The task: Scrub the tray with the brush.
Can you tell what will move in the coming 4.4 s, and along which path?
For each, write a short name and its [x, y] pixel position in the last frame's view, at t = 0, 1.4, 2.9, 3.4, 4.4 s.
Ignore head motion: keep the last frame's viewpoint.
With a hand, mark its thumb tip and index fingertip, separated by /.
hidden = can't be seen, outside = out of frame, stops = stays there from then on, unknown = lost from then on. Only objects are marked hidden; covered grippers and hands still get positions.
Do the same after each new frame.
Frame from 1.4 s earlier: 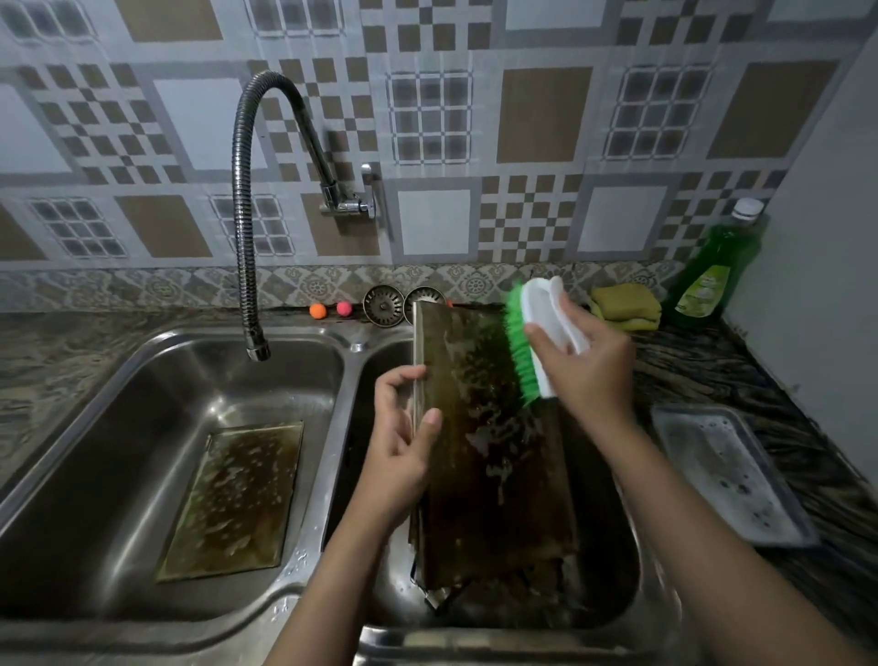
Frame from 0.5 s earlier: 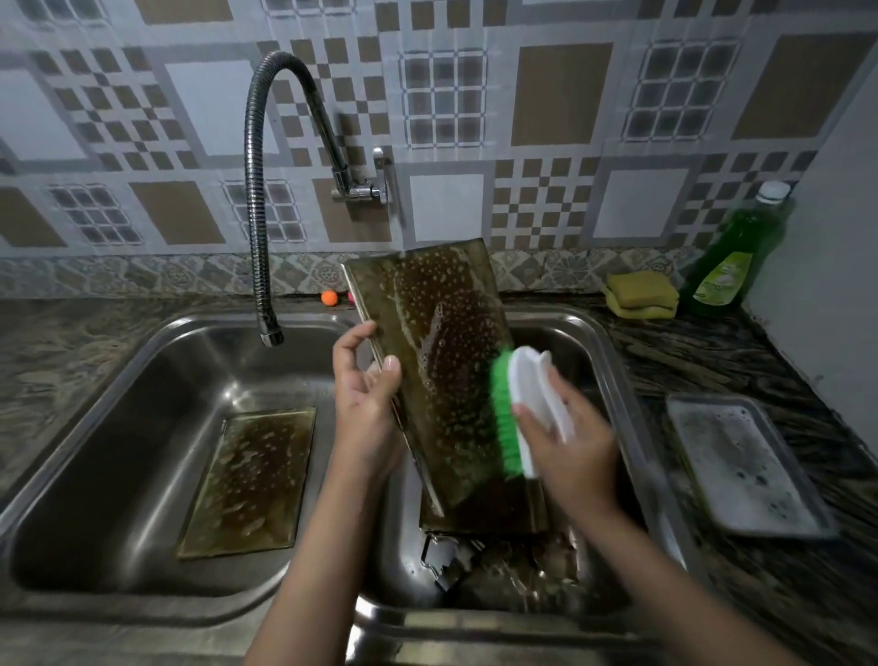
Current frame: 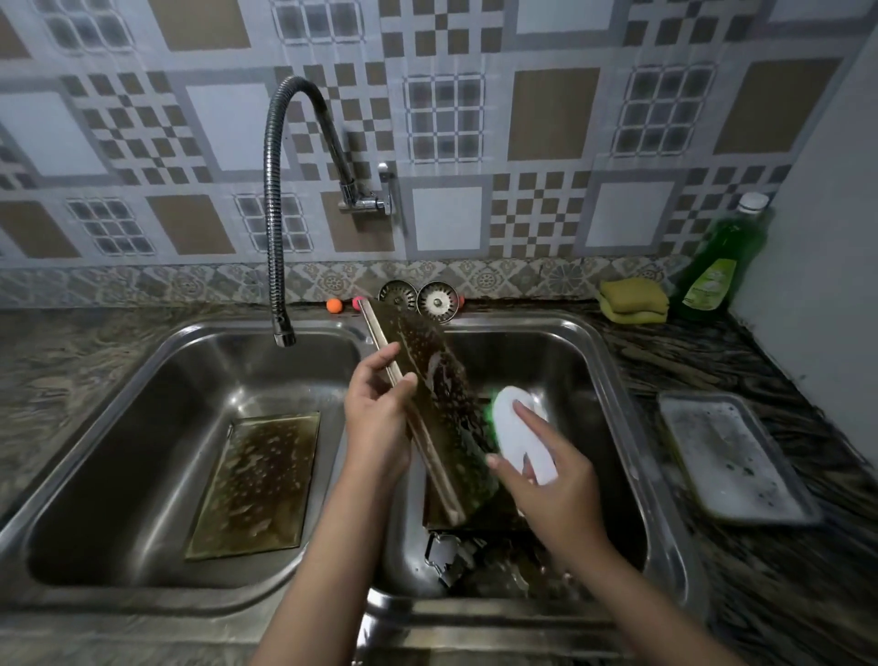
white scrub brush with green bristles: [519, 431] [420, 397] [717, 408] [734, 434] [511, 350]
stained brown metal tray: [432, 405] [265, 443] [262, 478] stops
stained brown metal tray: [485, 493] [485, 493] [486, 446] [486, 406] [489, 413]
left hand: [416, 379]/[403, 345] [198, 476]/[217, 458] [439, 441]/[447, 429] [448, 431]/[454, 403] [439, 423]/[444, 397]
right hand: [485, 462]/[514, 401] [401, 402]/[398, 390] [690, 410]/[733, 376] [706, 439]/[744, 406] [497, 344]/[522, 325]

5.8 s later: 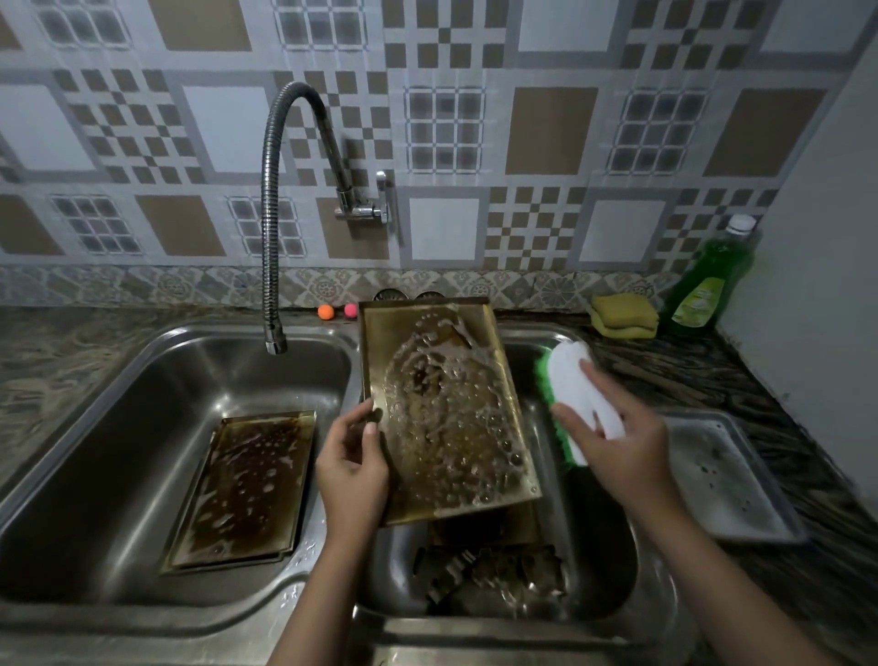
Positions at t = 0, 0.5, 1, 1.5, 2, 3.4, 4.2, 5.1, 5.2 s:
white scrub brush with green bristles: [576, 398] [572, 401] [570, 414] [535, 443] [540, 438] [523, 416] [471, 420] [512, 450] [524, 449]
stained brown metal tray: [446, 409] [468, 416] [503, 429] [497, 464] [472, 420] [470, 406] [346, 433] [244, 488] [244, 488]
left hand: [373, 426]/[376, 404] [390, 433]/[395, 413] [480, 398]/[482, 390] [485, 428]/[493, 394] [424, 406]/[434, 378] [473, 352]/[493, 366] [270, 479]/[281, 452] [274, 425]/[271, 409] [332, 413]/[330, 399]
right hand: [557, 414]/[580, 359] [537, 436]/[556, 386] [540, 437]/[535, 405] [518, 459]/[546, 396] [525, 437]/[559, 383] [473, 458]/[493, 389] [459, 426]/[460, 396] [496, 461]/[524, 410] [507, 457]/[538, 407]

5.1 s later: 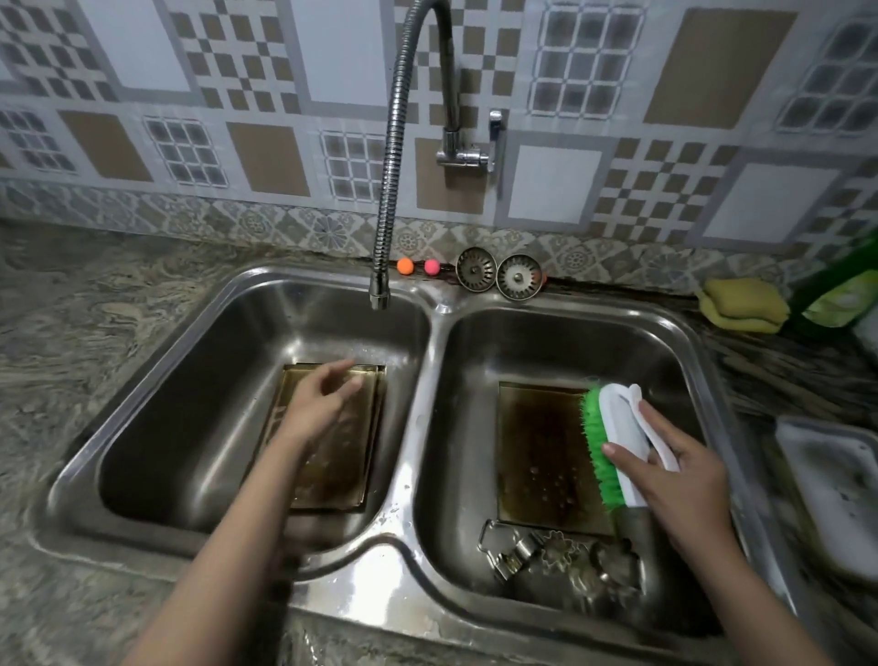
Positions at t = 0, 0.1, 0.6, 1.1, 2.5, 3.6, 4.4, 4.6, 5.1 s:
white scrub brush with green bristles: [620, 444] [634, 443] [711, 469] outside [677, 404] [633, 415] [619, 402] [601, 361] [748, 401]
stained brown metal tray: [553, 457] [553, 457] [564, 454] [596, 429] [641, 421] [635, 427] [623, 384] [655, 399] [605, 415]
left hand: [359, 381]/[354, 363] [421, 376]/[418, 360] [516, 467]/[514, 455] [538, 419]/[549, 397] [547, 422]/[561, 389] [534, 419]/[546, 391] [516, 381]/[520, 354] [553, 394]/[558, 368] [480, 412]/[479, 386]
right hand: [603, 453]/[636, 401] [616, 451]/[653, 399] [701, 480]/[725, 426] [848, 479]/outside [648, 401]/[679, 347] [616, 414]/[647, 366] [602, 403]/[635, 348] [583, 367]/[621, 318] [715, 400]/[762, 347]

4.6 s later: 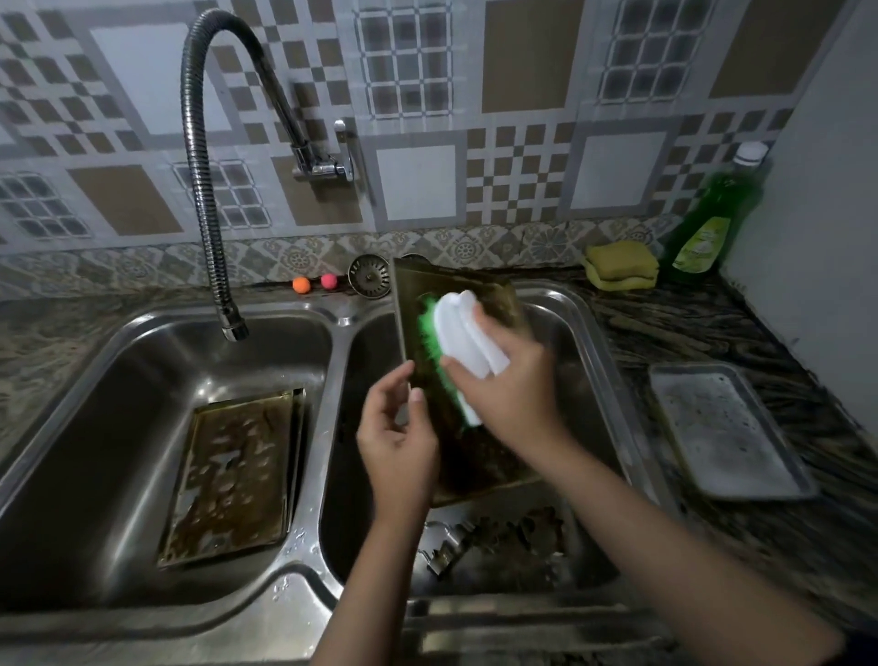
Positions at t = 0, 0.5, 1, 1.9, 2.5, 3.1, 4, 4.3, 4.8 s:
white scrub brush with green bristles: [460, 350] [588, 363] [580, 385] [513, 435] [489, 444] [512, 362] [463, 471] [503, 401] [521, 427]
stained brown metal tray: [464, 384] [430, 399] [494, 418] [486, 464] [449, 410] [510, 447] [446, 383] [470, 422] [451, 415]
left hand: [418, 392]/[416, 366] [354, 423]/[346, 398] [417, 453]/[415, 432] [472, 428]/[474, 395] [418, 424]/[405, 381] [469, 441]/[453, 401] [416, 402]/[395, 361] [447, 422]/[426, 380] [429, 394]/[431, 371]
right hand: [441, 360]/[473, 306] [561, 367]/[592, 311] [544, 417]/[545, 384] [493, 463]/[496, 458] [480, 463]/[484, 385] [492, 363]/[522, 298] [449, 488]/[472, 407] [484, 404]/[516, 340] [491, 444]/[509, 383]

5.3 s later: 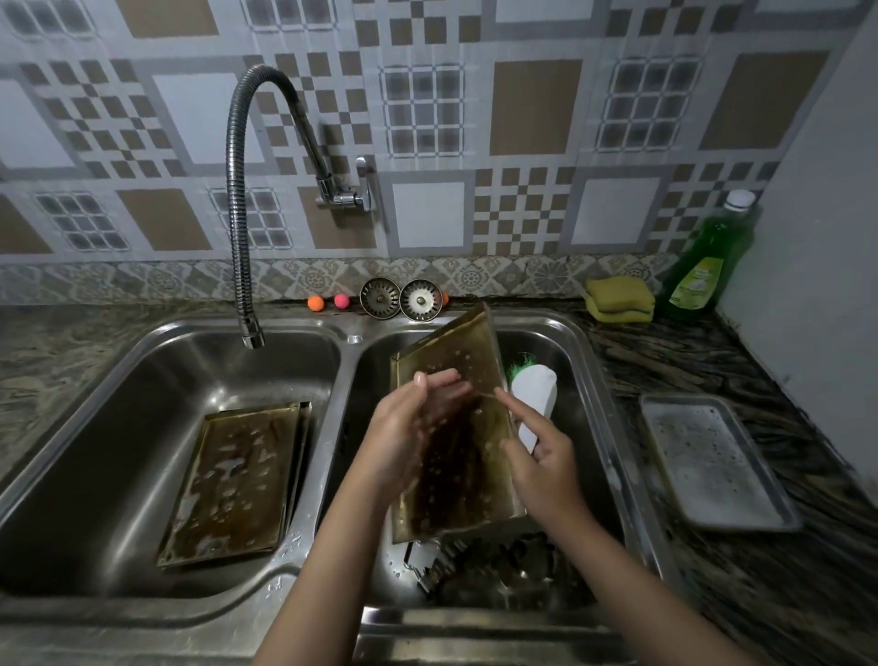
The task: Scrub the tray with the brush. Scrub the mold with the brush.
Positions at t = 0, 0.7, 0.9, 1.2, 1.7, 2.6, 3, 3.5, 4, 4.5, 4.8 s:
white scrub brush with green bristles: [531, 401] [452, 404] [454, 427] [465, 448] [489, 462] [553, 481] [548, 480] [602, 466] [703, 439] [604, 438] [498, 455]
stained brown metal tray: [457, 428] [317, 435] [231, 444] [232, 477] [241, 483] stops
small metal cookie cutter mold: [442, 564] [442, 564] [442, 564] [442, 564] [442, 564] [466, 524] [459, 470] [480, 447] [510, 463] [507, 460] [468, 471]
left hand: [430, 377]/[459, 376] [238, 480]/[248, 451] [163, 501]/[178, 472] [171, 499]/[176, 479] [360, 464]/[358, 448] [478, 528]/[461, 510] [482, 483]/[458, 463] [497, 438]/[480, 428] [523, 470]/[518, 436] [512, 466]/[509, 431] [480, 472]/[475, 439]
right hand: [501, 441]/[492, 390] [445, 407]/[453, 368] [450, 428]/[455, 391] [448, 465]/[479, 403] [482, 474]/[496, 413] [541, 497]/[564, 430] [538, 494]/[563, 423] [588, 476]/[621, 408] [684, 445]/[711, 393] [588, 440]/[620, 376] [488, 451]/[511, 407]

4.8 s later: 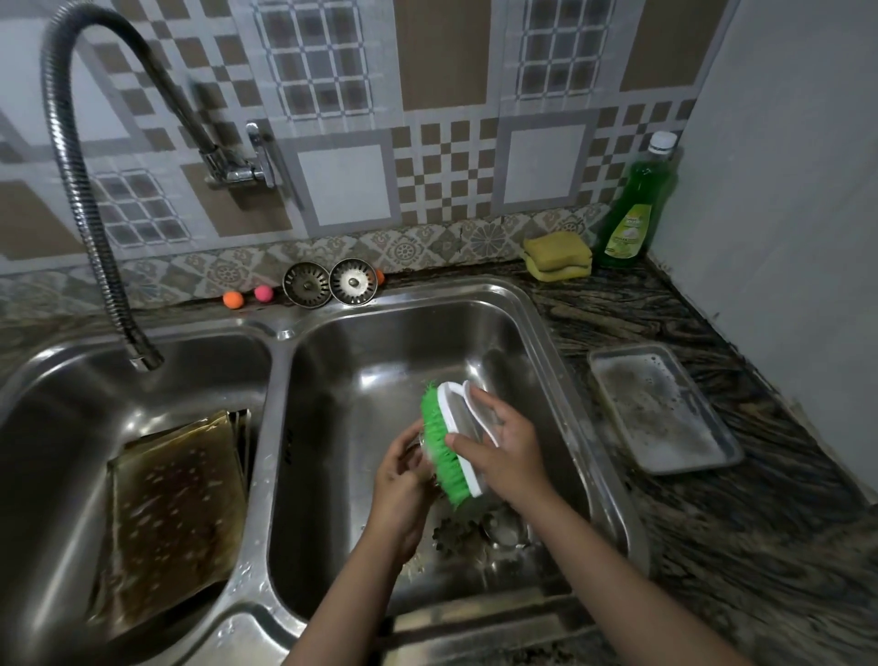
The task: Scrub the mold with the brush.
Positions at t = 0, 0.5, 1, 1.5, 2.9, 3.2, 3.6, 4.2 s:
white scrub brush with green bristles: [456, 439] [452, 444] [461, 459] [468, 443] [454, 432] [467, 462] [459, 485] [478, 472]
small metal cookie cutter mold: [427, 460] [423, 471] [403, 464] [425, 466] [410, 470] [201, 501] [208, 595] [171, 617]
left hand: [440, 458]/[431, 424] [433, 468]/[428, 439] [422, 457]/[399, 438] [434, 443]/[436, 448] [412, 479]/[414, 449] [208, 522]/[214, 483] [191, 617]/[220, 590] [242, 509]/[247, 485]
right hand: [444, 438]/[463, 387] [439, 442]/[460, 391] [451, 449]/[478, 405] [457, 438]/[488, 399] [438, 420]/[466, 384] [450, 450]/[472, 411] [439, 475]/[459, 430] [462, 463]/[486, 422]

